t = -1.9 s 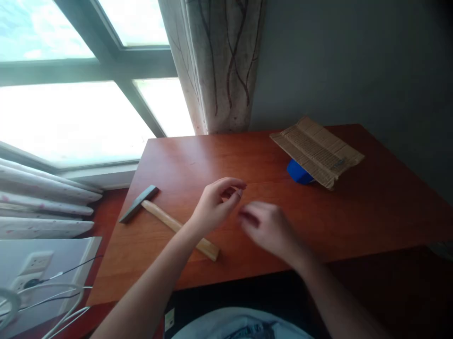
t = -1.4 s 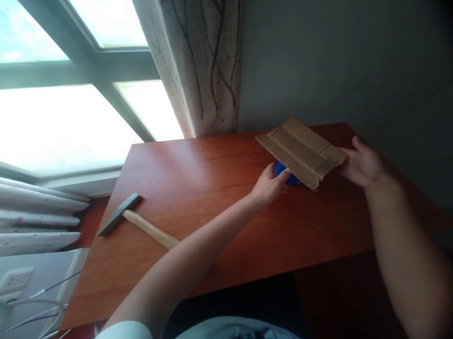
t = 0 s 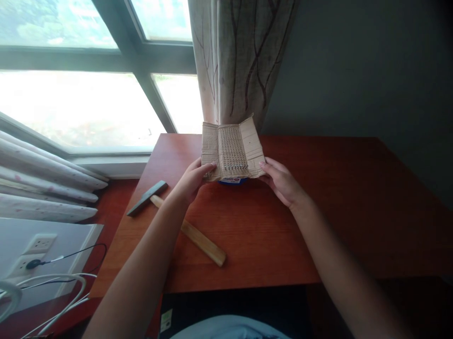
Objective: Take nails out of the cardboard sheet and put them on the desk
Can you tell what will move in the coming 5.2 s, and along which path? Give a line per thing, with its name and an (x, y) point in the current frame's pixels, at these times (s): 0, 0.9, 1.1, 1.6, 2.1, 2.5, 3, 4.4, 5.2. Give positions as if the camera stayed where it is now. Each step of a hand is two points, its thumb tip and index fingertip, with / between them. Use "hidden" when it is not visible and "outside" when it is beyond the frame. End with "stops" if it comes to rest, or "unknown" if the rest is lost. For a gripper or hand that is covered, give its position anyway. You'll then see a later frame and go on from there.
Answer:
metal nail: (225, 169) (222, 167) (223, 165) (225, 164) (224, 164) (224, 164) (226, 163) (194, 198) (194, 198)
metal nail: (228, 169) (226, 167) (226, 166) (228, 164) (228, 165) (228, 165) (228, 165) (228, 165) (220, 144)
left hand: (218, 165)/(218, 160) (211, 158)/(216, 153) (212, 160)/(215, 153) (214, 162)/(216, 155) (210, 159)/(209, 153) (205, 157)/(208, 152) (226, 163)/(227, 164) (187, 172)/(189, 169) (217, 142)/(217, 143)
right hand: (258, 162)/(252, 162) (258, 158)/(254, 163) (256, 158)/(253, 164) (255, 159)/(257, 162) (268, 152)/(267, 148) (231, 166)/(231, 159) (230, 167)/(231, 159) (234, 169)/(234, 160) (234, 169)/(233, 160)

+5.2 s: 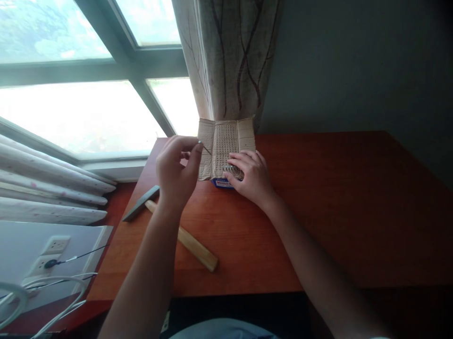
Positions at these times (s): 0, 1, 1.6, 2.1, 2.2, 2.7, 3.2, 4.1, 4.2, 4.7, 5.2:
metal nail: (207, 149) hidden hidden (182, 205) stops
metal nail: hidden hidden hidden hidden hidden (219, 154) (177, 196) hidden hidden hidden (180, 202)
metal nail: hidden hidden hidden hidden hidden hidden hidden hidden hidden (228, 165) (180, 193)
left hand: (202, 148)/(203, 149) (185, 199)/(182, 204) (186, 201)/(183, 206) (185, 181)/(184, 184) (195, 174)/(196, 174) (212, 150)/(215, 152) (181, 193)/(175, 198) (200, 175)/(201, 173) (210, 173)/(212, 169) (224, 162)/(226, 163) (180, 189)/(176, 192)

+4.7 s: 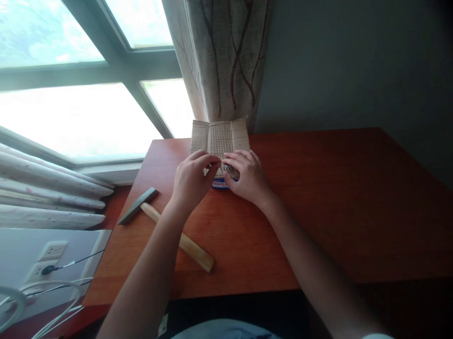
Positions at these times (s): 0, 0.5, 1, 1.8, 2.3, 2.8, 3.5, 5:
metal nail: (222, 165) (174, 195) hidden hidden hidden hidden hidden hidden
metal nail: hidden hidden hidden hidden (220, 167) (177, 198) hidden hidden
left hand: (218, 162)/(220, 164) (174, 190)/(170, 193) (183, 206)/(179, 212) (202, 178)/(204, 174) (217, 168)/(219, 169) (178, 194)/(174, 198) (187, 206)/(183, 212) (220, 170)/(223, 170)

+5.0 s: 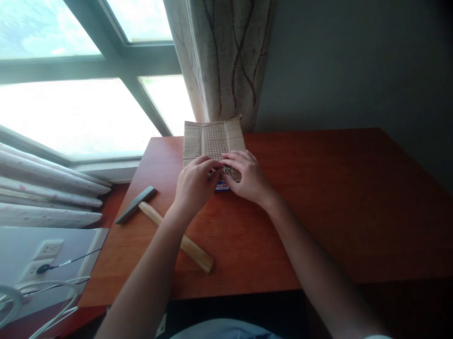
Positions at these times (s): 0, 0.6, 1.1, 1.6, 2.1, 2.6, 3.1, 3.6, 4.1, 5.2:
metal nail: (224, 169) (172, 180) (179, 210) hidden hidden hidden (179, 212) stops
metal nail: hidden hidden hidden hidden hidden (227, 169) (179, 185) (182, 200) (184, 212) (184, 212)
left hand: (220, 170)/(223, 169) (167, 178)/(167, 179) (180, 205)/(177, 209) (186, 206)/(183, 210) (199, 183)/(199, 183) (223, 168)/(226, 167) (178, 181)/(175, 183) (189, 208)/(187, 213) (180, 195)/(179, 197) (177, 173)/(178, 170)

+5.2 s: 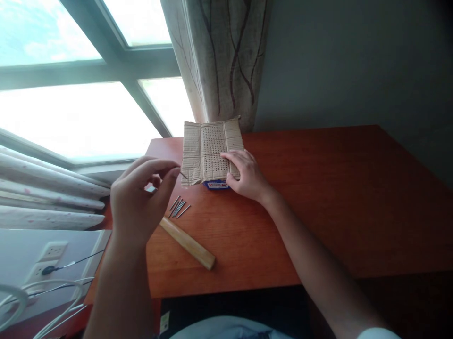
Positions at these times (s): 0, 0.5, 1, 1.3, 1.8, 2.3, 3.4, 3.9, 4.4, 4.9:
metal nail: (183, 175) (179, 203) (184, 205) (184, 205) hidden hidden hidden hidden hidden hidden
left hand: (177, 172)/(178, 169) (180, 203)/(180, 206) (182, 198)/(180, 199) (182, 199)/(181, 200) (187, 205)/(188, 205) (188, 204)/(191, 205) (203, 200)/(207, 199) (207, 204)/(211, 204) (213, 209)/(216, 209) (213, 208)/(217, 207)
right hand: (229, 175)/(220, 157) (229, 175)/(220, 157) (230, 175)/(220, 157) (230, 175)/(219, 159) (230, 172)/(219, 161) (237, 165)/(228, 163) (236, 180)/(228, 181) (261, 169)/(256, 181) (239, 191)/(240, 195) (237, 192)/(238, 194)

